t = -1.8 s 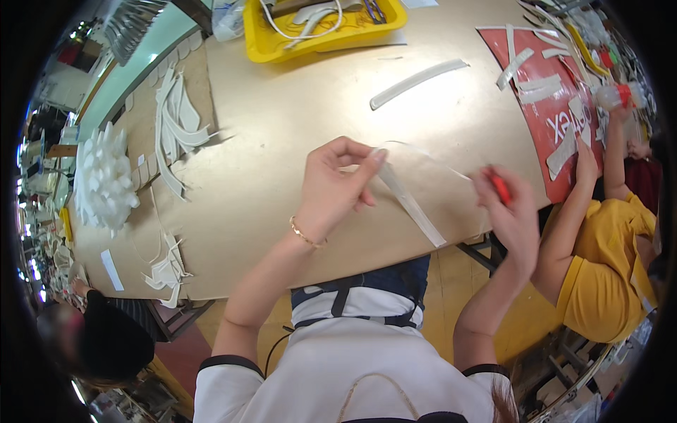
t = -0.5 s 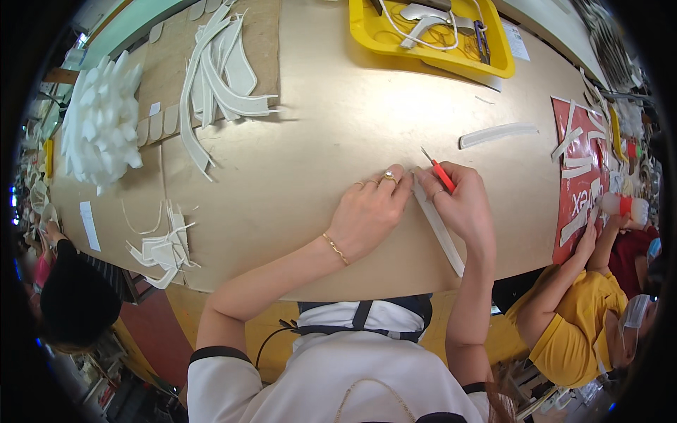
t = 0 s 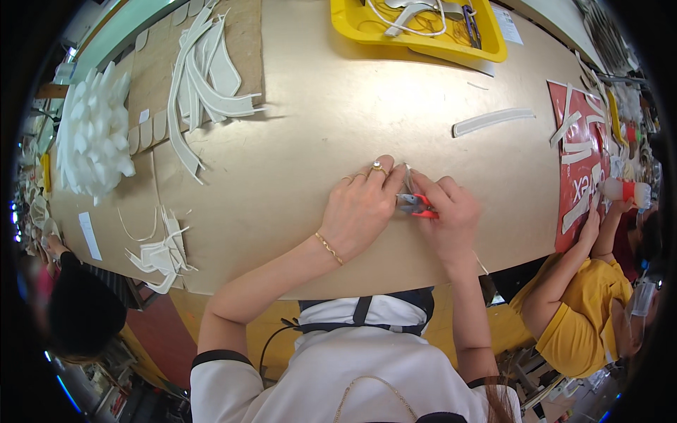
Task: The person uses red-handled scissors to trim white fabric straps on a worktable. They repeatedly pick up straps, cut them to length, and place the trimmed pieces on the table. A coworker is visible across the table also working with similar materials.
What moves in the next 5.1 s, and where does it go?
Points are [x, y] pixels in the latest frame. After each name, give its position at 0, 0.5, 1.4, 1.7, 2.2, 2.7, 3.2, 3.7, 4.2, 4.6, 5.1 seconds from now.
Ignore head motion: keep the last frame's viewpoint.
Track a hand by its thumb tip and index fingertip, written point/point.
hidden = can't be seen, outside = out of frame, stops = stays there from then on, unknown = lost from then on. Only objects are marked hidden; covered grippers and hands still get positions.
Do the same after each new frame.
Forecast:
red-handled thread scissors: [417, 206] [418, 207] [414, 210] [405, 215] [425, 229] [427, 225] [403, 208] [449, 228] [470, 239] [465, 235] [456, 242]
white fabric strap: [434, 217] [431, 213] [427, 212] [429, 216] [432, 221] [412, 217] [400, 217] [410, 220] [409, 222] [406, 222] [401, 223]
thin white tape strip: [408, 178] [410, 177] [408, 178] [411, 187] [415, 201] [395, 208] [385, 211] [411, 218] [419, 222] [423, 225] [426, 227]
left hand: [387, 195]/[401, 166] [386, 176]/[400, 160] [378, 179]/[398, 162] [375, 179]/[401, 167] [389, 189]/[393, 178] [374, 246]/[380, 210] [378, 251]/[379, 218] [380, 247]/[380, 207] [383, 244]/[384, 207] [381, 247]/[400, 214] [404, 264]/[408, 223]
right hand: [416, 197]/[415, 174] [416, 196]/[416, 171] [421, 198]/[413, 172] [421, 206]/[412, 176] [429, 238]/[435, 220] [411, 224]/[422, 232] [397, 209]/[413, 227] [432, 228]/[437, 234] [453, 240]/[458, 246] [452, 236]/[458, 243] [452, 244]/[459, 250]

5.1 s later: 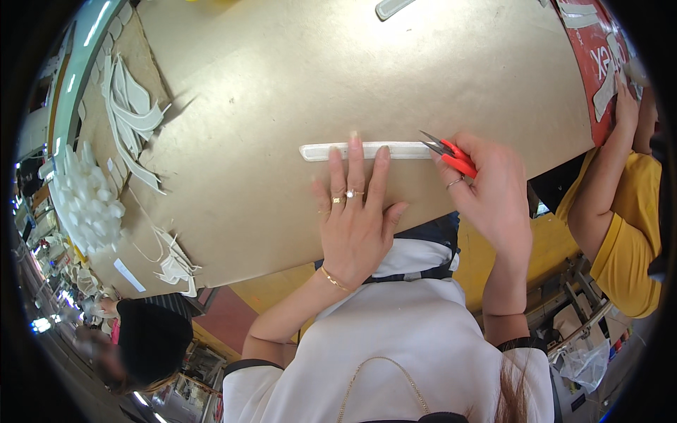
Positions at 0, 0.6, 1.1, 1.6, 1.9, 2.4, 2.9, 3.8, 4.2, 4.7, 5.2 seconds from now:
red-handled thread scissors: [452, 157] [481, 152] [478, 152] [472, 150] [467, 153] [485, 162] [488, 153] [482, 150] [465, 158] [493, 153] [496, 149]
white fabric strap: [372, 151] [379, 149] [382, 149] [377, 150] [377, 150] [389, 150] [383, 151] [389, 151] [376, 150] [387, 150] [393, 152]
thin white tape strip: [407, 146] [413, 147] [416, 145] [420, 144] [417, 145] [426, 151] [431, 147] [443, 146] [411, 149] [451, 146] [460, 148]
left hand: [398, 198]/[383, 147] [405, 196]/[396, 153] [409, 194]/[367, 142] [412, 190]/[384, 141] [412, 194]/[374, 146] [413, 194]/[376, 142] [425, 193]/[389, 146] [432, 193]/[425, 147] [375, 196]/[360, 140] [452, 206]/[420, 144] [453, 204]/[420, 142]
right hand: [445, 160]/[460, 165] [452, 155]/[463, 163] [459, 148]/[474, 157] [458, 151]/[470, 152] [457, 155]/[468, 151] [468, 163]/[477, 163] [475, 153]/[486, 155] [477, 156]/[480, 153] [455, 164]/[460, 160] [479, 156]/[486, 155] [483, 153]/[500, 153]

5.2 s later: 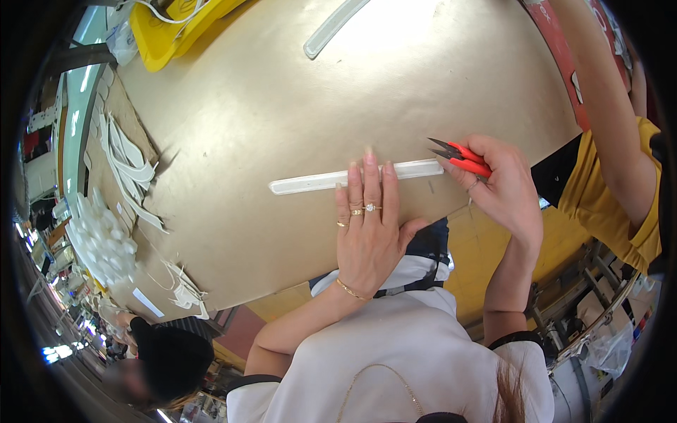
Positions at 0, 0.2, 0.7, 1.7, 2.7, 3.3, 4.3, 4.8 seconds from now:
red-handled thread scissors: [461, 158] [459, 158] [457, 156] [457, 159] [457, 162] [510, 97] [455, 176] [449, 165]
white fabric strap: [358, 177] [357, 177] [356, 176] hidden [356, 175] [364, 209] [365, 204] [365, 202]
thin white tape strip: [423, 163] [424, 163] [425, 162] [429, 162] [436, 163] [467, 121] [488, 110] [497, 105]
left hand: [426, 219]/[382, 164] [427, 217]/[388, 165] [431, 216]/[398, 164] unknown
right hand: [447, 165]/[467, 161] [452, 166]/[461, 160] [450, 163]/[458, 157] [449, 167]/[457, 155] [454, 166]/[467, 160] [498, 102]/[516, 78] [446, 187]/[449, 157] [447, 177]/[449, 153]

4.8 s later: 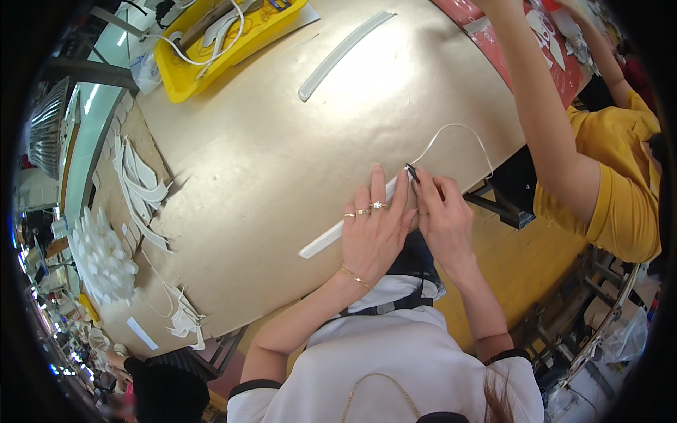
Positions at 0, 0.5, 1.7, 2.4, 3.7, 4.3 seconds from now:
red-handled thread scissors: [421, 182] [462, 160] [463, 138] [452, 140] [329, 109] [390, 190]
white fabric strap: [352, 222] [351, 223] [359, 214] [332, 17] hidden [212, 137]
curved white fabric strap: [342, 50] [342, 50] [342, 50] [342, 50] [359, 41] [351, 41]
thin white tape strip: [455, 125] [450, 129] [492, 138] hidden [438, 143] [457, 177]
left hand: [405, 209]/[403, 175] [410, 205]/[405, 169] [365, 222]/[356, 208] [356, 63]/[348, 55] [343, 28]/[339, 35] [348, 58]/[334, 46]
right hand: [421, 193]/[419, 171] [440, 156]/[453, 141] [451, 133]/[462, 128] [445, 138]/[455, 129] [348, 108]/[349, 98] [398, 193]/[394, 178]

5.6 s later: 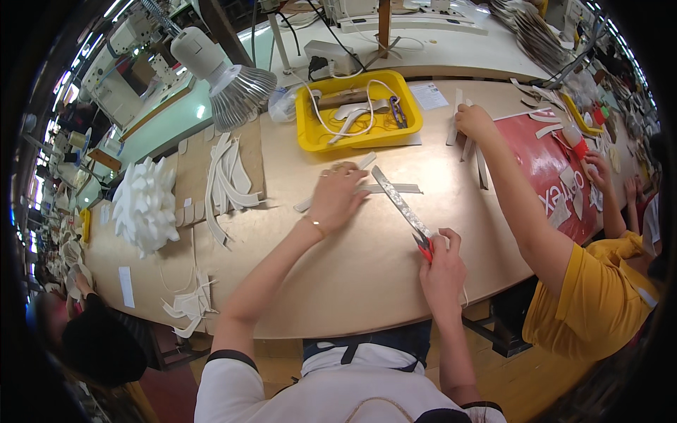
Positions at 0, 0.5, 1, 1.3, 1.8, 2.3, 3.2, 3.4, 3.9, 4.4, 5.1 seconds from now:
red-handled thread scissors: [425, 249] [437, 248] [472, 276] [464, 273] [461, 282] [476, 288] [462, 289] [458, 289] [451, 279] [462, 330] [457, 344]
curved white fabric strap: [377, 188] [383, 191] [362, 131] [350, 160] [354, 166] [340, 174] stops
white fabric strap with glossy back: [402, 204] [408, 212] [454, 233] [449, 228] [438, 239] [436, 279] [363, 244] stops
thin white tape strip: [465, 296] hidden hidden hidden hidden [456, 280] [430, 289] [424, 288] [421, 270] [447, 316] [454, 338]
left hand: [365, 193]/[365, 176] [383, 190]/[378, 175] [358, 143]/[358, 145] [349, 163]/[344, 163] [346, 174]/[341, 157] [404, 272]/[417, 262] [379, 276]/[384, 265] [389, 273]/[392, 261] [423, 284]/[427, 276] [440, 323]/[442, 320] [445, 338]/[443, 335]
right hand: [428, 256]/[433, 245] [440, 250]/[441, 241] [468, 275]/[473, 271] [462, 272]/[466, 268] [454, 284]/[459, 279] [460, 287]/[462, 289] [435, 290]/[442, 295] [429, 290]/[436, 294] [428, 274]/[429, 280] [451, 330]/[455, 313] [455, 348]/[457, 340]

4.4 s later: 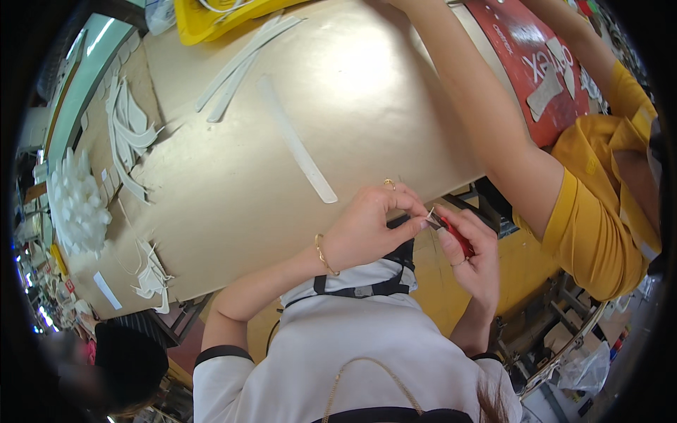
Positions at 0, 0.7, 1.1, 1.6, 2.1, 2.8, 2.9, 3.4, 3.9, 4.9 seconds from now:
red-handled thread scissors: [453, 233] [448, 244] [447, 243] [481, 251] [459, 229] [442, 210] [435, 215] [396, 211] [368, 213] [292, 188]
white fabric strap with glossy back: [293, 142] [293, 142] [293, 142] [293, 142] [293, 142] [300, 177] [304, 175] [314, 176] [329, 176] [329, 176]
thin white tape strip: [429, 214] [442, 238] [446, 236] [437, 228] [423, 216] [401, 208] [395, 215] [357, 203] [328, 217] [269, 196]
left hand: [423, 225]/[425, 220] [432, 241]/[429, 236] [432, 244]/[428, 238] [460, 242]/[464, 236] [301, 88]/[297, 53] [325, 220]/[301, 175] [353, 218]/[324, 170] [377, 169]/[369, 165] [313, 260]/[307, 231] [259, 204]/[253, 206]
right hand: [438, 233]/[440, 208] [446, 250]/[447, 239] [446, 249]/[446, 236] [453, 247]/[467, 215] [415, 233]/[421, 220] [401, 225]/[408, 215] [392, 227]/[398, 217] [354, 222]/[366, 213] [337, 232]/[340, 222] [272, 198]/[288, 194]

